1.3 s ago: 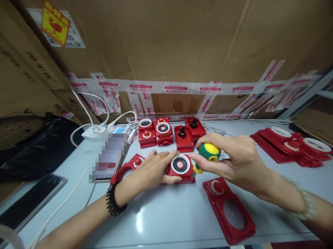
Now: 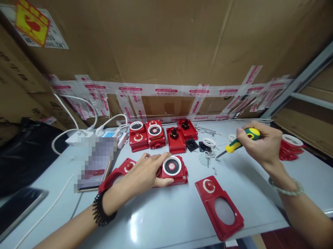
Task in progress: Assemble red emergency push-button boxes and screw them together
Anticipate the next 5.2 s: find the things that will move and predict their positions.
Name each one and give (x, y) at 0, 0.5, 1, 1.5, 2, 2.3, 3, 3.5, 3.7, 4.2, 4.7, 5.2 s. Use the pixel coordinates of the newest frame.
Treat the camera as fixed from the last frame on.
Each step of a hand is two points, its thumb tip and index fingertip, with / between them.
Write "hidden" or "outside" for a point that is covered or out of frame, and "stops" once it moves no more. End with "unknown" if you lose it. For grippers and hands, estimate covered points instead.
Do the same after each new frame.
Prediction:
green and yellow screwdriver: (238, 142) (238, 142) (237, 140) (238, 140) (236, 140) (241, 134) (197, 132) (195, 133) (193, 134) (188, 138) (181, 137) (183, 137)
right hand: (237, 130)/(242, 136) (238, 131)/(242, 135) (239, 130)/(241, 134) (242, 130)/(242, 133) (240, 130)/(241, 133) (243, 119)/(245, 124) (193, 115)/(200, 123) (190, 119)/(196, 126) (188, 121)/(194, 127) (175, 131)/(177, 134) (176, 133)/(176, 129) (181, 126)/(176, 123)

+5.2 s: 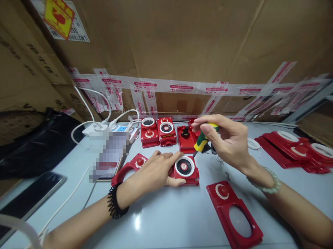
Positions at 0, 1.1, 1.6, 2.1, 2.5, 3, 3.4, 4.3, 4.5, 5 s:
right hand: (202, 127)/(195, 123) (203, 139)/(189, 133) (196, 135)/(202, 138) (205, 134)/(193, 130) (197, 134)/(203, 131) (201, 132)/(198, 131) (208, 134)/(192, 125) (203, 140)/(195, 129) (197, 135)/(212, 133) (203, 138)/(194, 130)

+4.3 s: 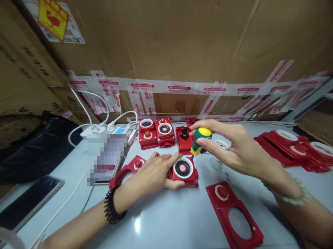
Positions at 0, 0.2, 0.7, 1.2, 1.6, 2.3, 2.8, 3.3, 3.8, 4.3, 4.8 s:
green and yellow screwdriver: (199, 142) (205, 140) (200, 143) (203, 142) (205, 141) (208, 141) (243, 142) (249, 147) (259, 147) (271, 142) (235, 133)
left hand: (185, 184)/(181, 159) (185, 184)/(181, 159) (185, 184)/(181, 159) (185, 184)/(180, 160) (186, 185)/(180, 160) (184, 184)/(181, 160) (185, 183)/(181, 160) (183, 182)/(180, 159) (184, 183)/(180, 161) (174, 187)/(177, 166) (177, 191)/(171, 150)
right hand: (200, 141)/(192, 130) (195, 136)/(210, 134) (200, 140)/(191, 131) (200, 138)/(190, 129) (196, 141)/(198, 133) (195, 133)/(208, 138) (239, 129)/(246, 133) (243, 137)/(248, 141) (253, 136)/(260, 139) (270, 126)/(276, 131) (228, 106)/(239, 122)

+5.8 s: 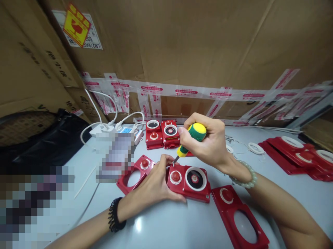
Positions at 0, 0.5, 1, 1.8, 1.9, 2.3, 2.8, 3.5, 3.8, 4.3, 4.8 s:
green and yellow screwdriver: (188, 142) (186, 142) (183, 144) (186, 142) (186, 143) (180, 141) (179, 141) (176, 146) (177, 144) (176, 143) (180, 145)
right hand: (179, 130)/(187, 137) (177, 133)/(184, 139) (174, 137)/(181, 142) (177, 132)/(185, 139) (177, 132)/(185, 140) (170, 137)/(178, 141) (170, 135)/(182, 141) (165, 145)/(168, 148) (168, 143)/(162, 141) (168, 146)/(165, 137) (170, 142)/(164, 142)

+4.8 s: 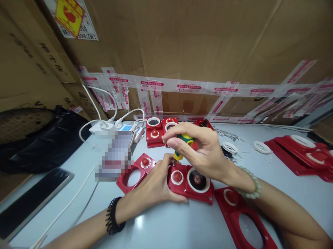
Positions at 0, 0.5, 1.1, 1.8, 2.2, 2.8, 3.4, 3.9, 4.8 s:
green and yellow screwdriver: (183, 145) (182, 146) (182, 147) (184, 147) (176, 146) (179, 147) (179, 146) (180, 146) (177, 150)
right hand: (171, 143)/(165, 142) (165, 153)/(170, 143) (169, 143)/(166, 143) (165, 148)/(179, 148) (168, 146)/(161, 141) (169, 146)/(166, 140) (170, 147)/(167, 139) (181, 142)/(166, 134) (178, 152)/(158, 142)

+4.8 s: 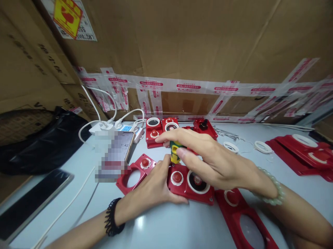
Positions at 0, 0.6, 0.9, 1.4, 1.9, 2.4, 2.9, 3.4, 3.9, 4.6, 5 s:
green and yellow screwdriver: (176, 151) (176, 147) (182, 144) (177, 148) (180, 149) (180, 146) (177, 148) (178, 144) (178, 149) (177, 148) (261, 132)
left hand: (187, 201)/(179, 162) (187, 201)/(178, 164) (187, 201)/(179, 160) (187, 201)/(180, 164) (186, 200)/(177, 164) (187, 201)/(179, 163) (188, 200)/(180, 153) (188, 201)/(178, 159) stops
right hand: (177, 153)/(157, 143) (172, 147)/(158, 129) (163, 147)/(178, 140) (172, 153)/(166, 141) (177, 151)/(161, 134) (163, 145)/(177, 139) (156, 153)/(180, 148) (156, 143)/(186, 142) (181, 150)/(160, 138) (158, 149)/(177, 143) (264, 113)/(268, 109)

